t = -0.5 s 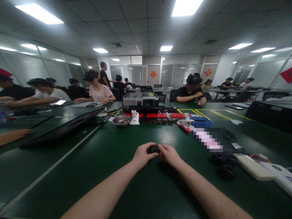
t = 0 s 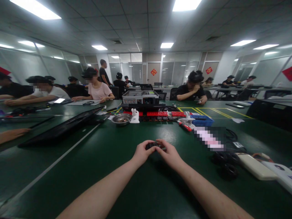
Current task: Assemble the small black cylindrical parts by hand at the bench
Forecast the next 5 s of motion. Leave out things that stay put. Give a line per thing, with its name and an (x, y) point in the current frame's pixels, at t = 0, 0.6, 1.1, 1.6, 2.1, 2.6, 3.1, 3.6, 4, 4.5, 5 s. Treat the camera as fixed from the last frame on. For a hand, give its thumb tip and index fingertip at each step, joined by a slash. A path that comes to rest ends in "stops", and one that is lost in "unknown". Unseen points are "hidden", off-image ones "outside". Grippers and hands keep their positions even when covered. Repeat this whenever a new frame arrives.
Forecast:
right hand: (151, 146)/(150, 140) (152, 145)/(151, 146) (153, 142)/(153, 150) (150, 146)/(148, 144) (151, 144)/(152, 151) (151, 146)/(149, 145) (150, 148)/(150, 150) (152, 143)/(150, 147) (150, 146)/(150, 150) (152, 147)/(149, 141) (154, 142)/(152, 143)

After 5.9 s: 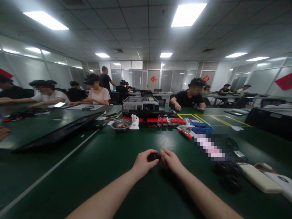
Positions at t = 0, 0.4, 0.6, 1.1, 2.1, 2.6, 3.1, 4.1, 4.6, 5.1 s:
left hand: (152, 158)/(151, 151) (153, 161)/(153, 151) (150, 154)/(149, 148) (152, 160)/(152, 151) (152, 159)/(152, 151) (152, 160)/(152, 152) (147, 149)/(148, 150) (148, 152)/(148, 148) (147, 152)/(147, 146) (143, 146)/(148, 148)
right hand: (154, 149)/(155, 155) (154, 148)/(156, 157) (152, 153)/(152, 154) (153, 149)/(157, 160) (152, 152)/(150, 155) (153, 150)/(150, 157) (148, 158)/(147, 160) (149, 161)/(150, 153) (153, 149)/(153, 161) (150, 156)/(147, 150)

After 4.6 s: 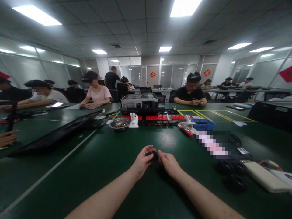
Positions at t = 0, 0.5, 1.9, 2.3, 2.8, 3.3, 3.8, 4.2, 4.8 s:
small black cylindrical part assembly: (155, 156) (152, 156) (151, 156) (152, 156) (152, 158) (152, 160) stops
left hand: (147, 152)/(146, 145) (142, 145)/(147, 147) (146, 150)/(146, 147) (147, 152)/(147, 147) (145, 150)/(145, 149) (144, 149)/(147, 150) (144, 154)/(146, 149) (146, 149)/(148, 152) (146, 153)/(146, 150)
right hand: (152, 149)/(153, 161) (150, 156)/(146, 149) (149, 154)/(150, 163) (150, 152)/(149, 161) (150, 153)/(149, 156) (147, 161)/(145, 153) (151, 151)/(151, 161) (148, 156)/(149, 162) (149, 155)/(150, 157)

